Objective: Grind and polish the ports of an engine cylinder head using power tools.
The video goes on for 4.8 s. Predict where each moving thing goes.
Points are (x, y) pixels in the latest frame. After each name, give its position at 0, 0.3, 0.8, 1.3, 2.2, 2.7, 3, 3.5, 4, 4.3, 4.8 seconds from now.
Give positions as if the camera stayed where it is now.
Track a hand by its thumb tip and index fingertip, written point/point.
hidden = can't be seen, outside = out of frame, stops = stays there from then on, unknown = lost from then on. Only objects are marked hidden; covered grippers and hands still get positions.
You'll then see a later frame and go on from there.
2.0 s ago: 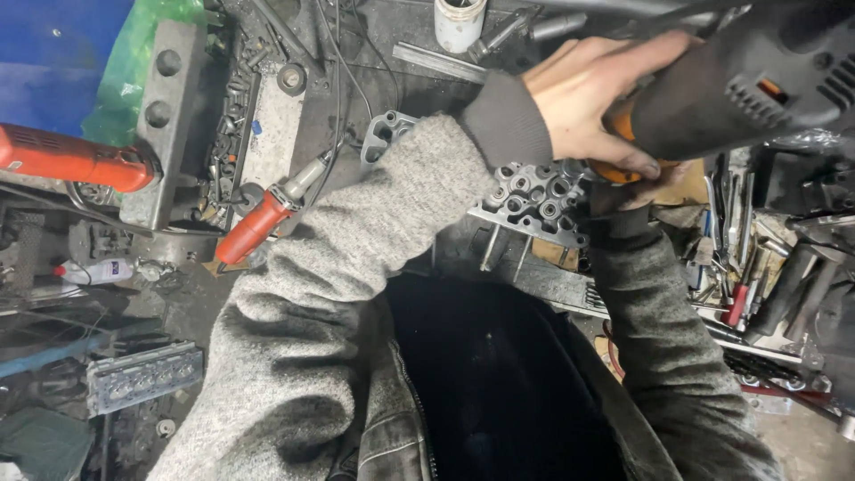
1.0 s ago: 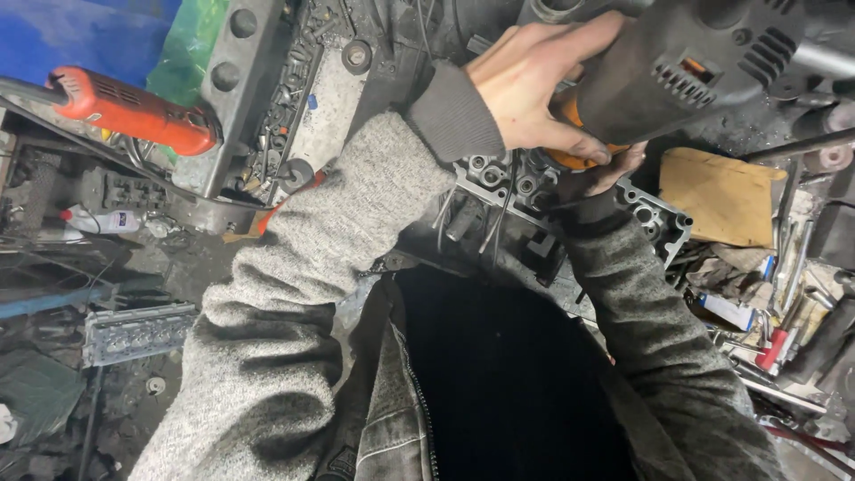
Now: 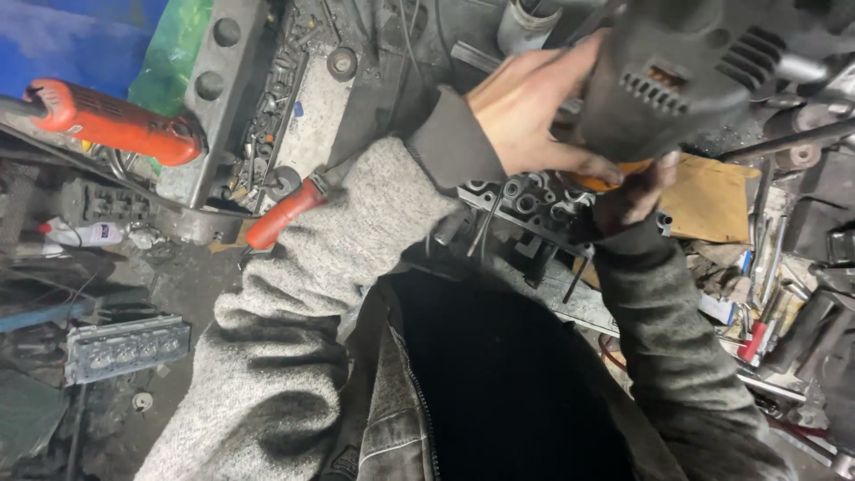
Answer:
orange and grey straight grinder: (648, 107) (731, 198) (592, 320) (311, 420) (281, 387) (254, 286) (236, 290) (207, 303) (208, 291) (129, 337) outside
black grinder power cord: (260, 331) (260, 331) (260, 331) (260, 331) (260, 331) (260, 331) (260, 331) (271, 156) (301, 153) (280, 166) (314, 276)
left hand: (608, 178)/(635, 33) (705, 272)/(713, 147) (570, 358)/(542, 271) (311, 451)/(314, 387) (310, 385)/(247, 361) (279, 298)/(234, 284) (263, 295)/(220, 298) (236, 301)/(193, 310) (234, 289)/(192, 296) (165, 325)/(113, 346) outside
right hand: (682, 154)/(645, 99) (748, 224)/(699, 167) (664, 345)/(636, 273) (326, 422)/(343, 364) (258, 387)/(281, 351) (383, 143)/(382, 147) outside outside outside (386, 4)/outside (350, 109)/(372, 85)

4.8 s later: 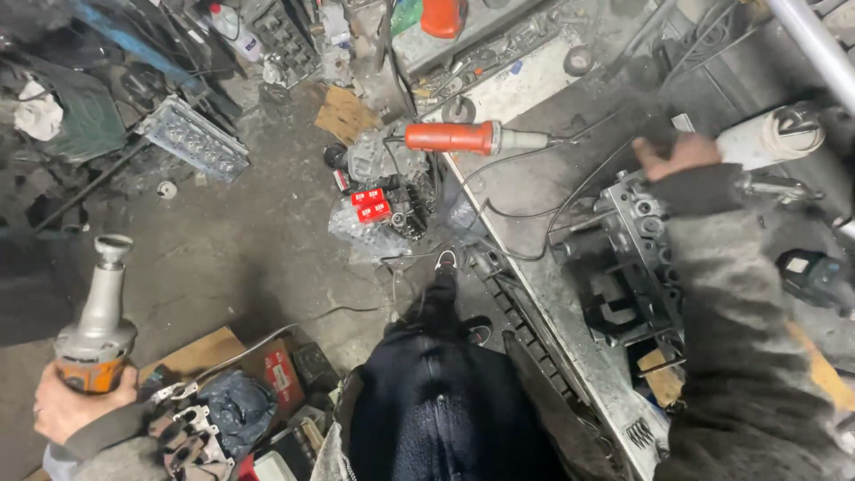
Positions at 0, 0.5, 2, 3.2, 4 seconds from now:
orange and grey straight grinder: (94, 350) (226, 370) (408, 282) (367, 341) (345, 400)
black grinder power cord: (514, 251) (485, 281) (481, 274) (436, 353) (383, 382)
left hand: (135, 369)/(77, 370) (253, 383)/(205, 371) (413, 319)/(415, 274) (360, 369)/(351, 323) (326, 424)/(331, 388)
right hand: (635, 147)/(664, 144) (463, 313)/(477, 292) (461, 281)/(517, 243) (445, 379)/(431, 386) (348, 455)/(342, 457)

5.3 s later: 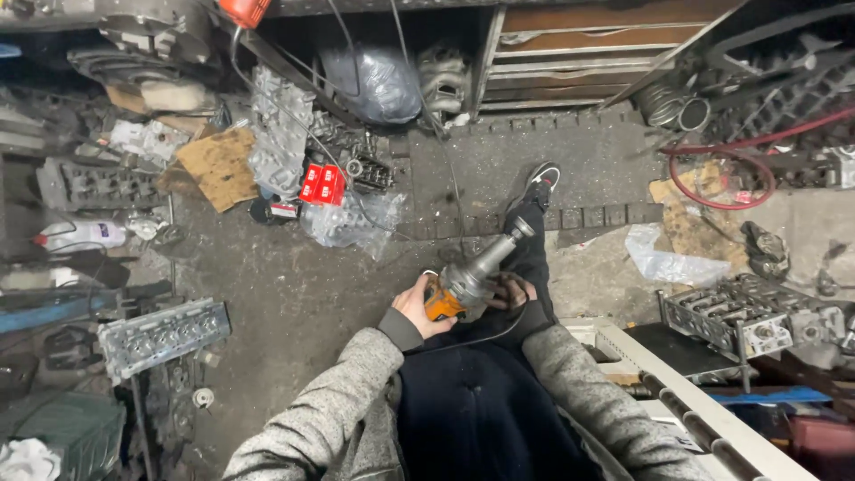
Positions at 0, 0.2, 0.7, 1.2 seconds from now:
orange and grey straight grinder: (457, 289) (435, 281) (372, 276) (309, 332)
black grinder power cord: (508, 321) (503, 307) (451, 330) (371, 240)
left hand: (453, 318)/(433, 275) (440, 310)/(416, 273) (376, 299)/(384, 266) (319, 369)/(320, 303)
right hand: (502, 279)/(491, 275) (479, 280)/(473, 267) (428, 309)/(413, 277) (394, 299)/(382, 257)

